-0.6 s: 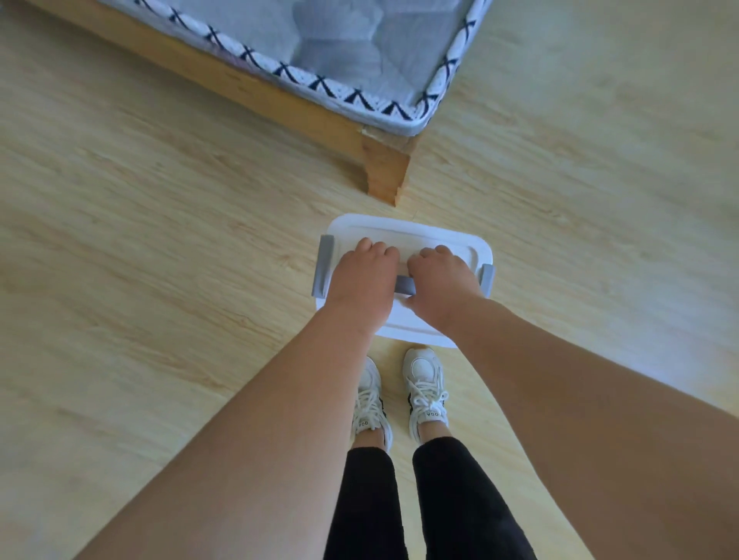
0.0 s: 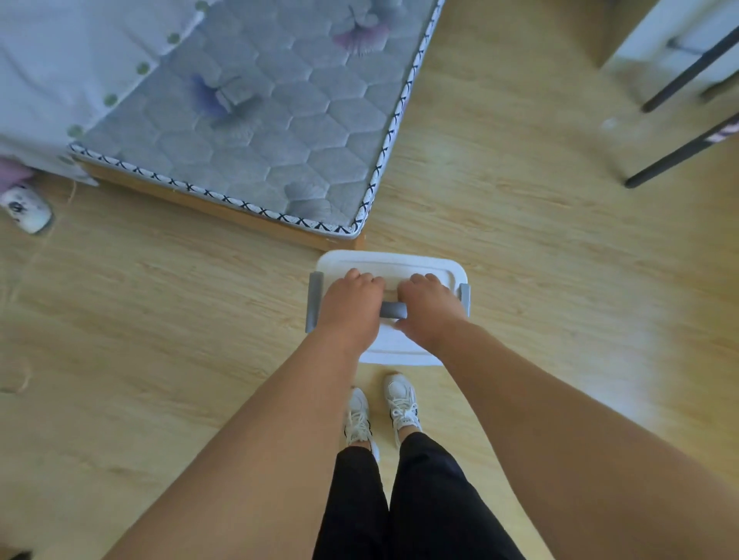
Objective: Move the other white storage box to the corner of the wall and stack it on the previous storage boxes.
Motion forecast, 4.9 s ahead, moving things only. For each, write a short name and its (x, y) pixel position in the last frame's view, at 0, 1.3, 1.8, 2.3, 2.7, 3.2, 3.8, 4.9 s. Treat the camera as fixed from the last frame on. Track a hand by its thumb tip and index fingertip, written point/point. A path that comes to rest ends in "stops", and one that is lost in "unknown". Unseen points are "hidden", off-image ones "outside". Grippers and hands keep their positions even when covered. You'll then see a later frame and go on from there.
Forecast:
white storage box with gray handle and latches: (389, 308) outside outside outside outside outside outside outside
left hand: (371, 302)/(377, 292) outside outside outside outside outside outside outside
right hand: (399, 312)/(402, 300) outside outside outside outside outside outside outside

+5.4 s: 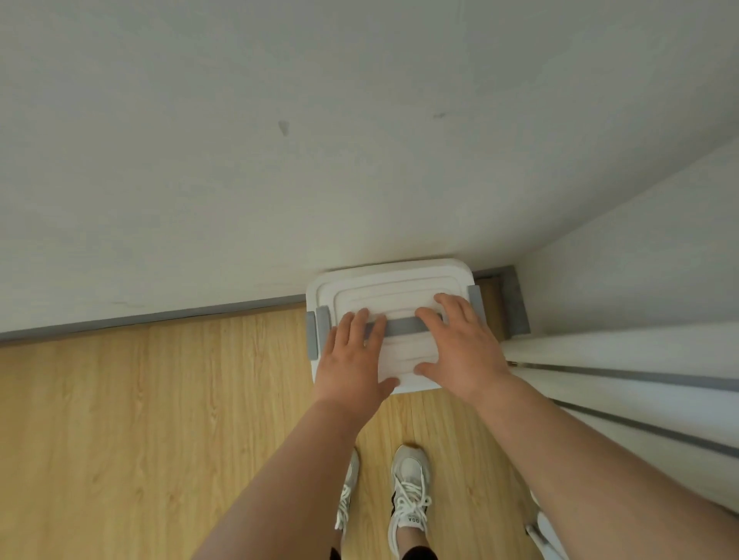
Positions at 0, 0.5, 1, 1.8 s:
white storage box with gray handle and latches: (398, 328) (401, 310) (398, 307) (399, 296)
left hand: (400, 371)/(379, 308) (382, 354)/(379, 290) (393, 351)/(368, 301) (341, 380)/(342, 388)
right hand: (411, 366)/(416, 307) (419, 361)/(419, 284) (410, 347)/(434, 284) (460, 364)/(463, 365)

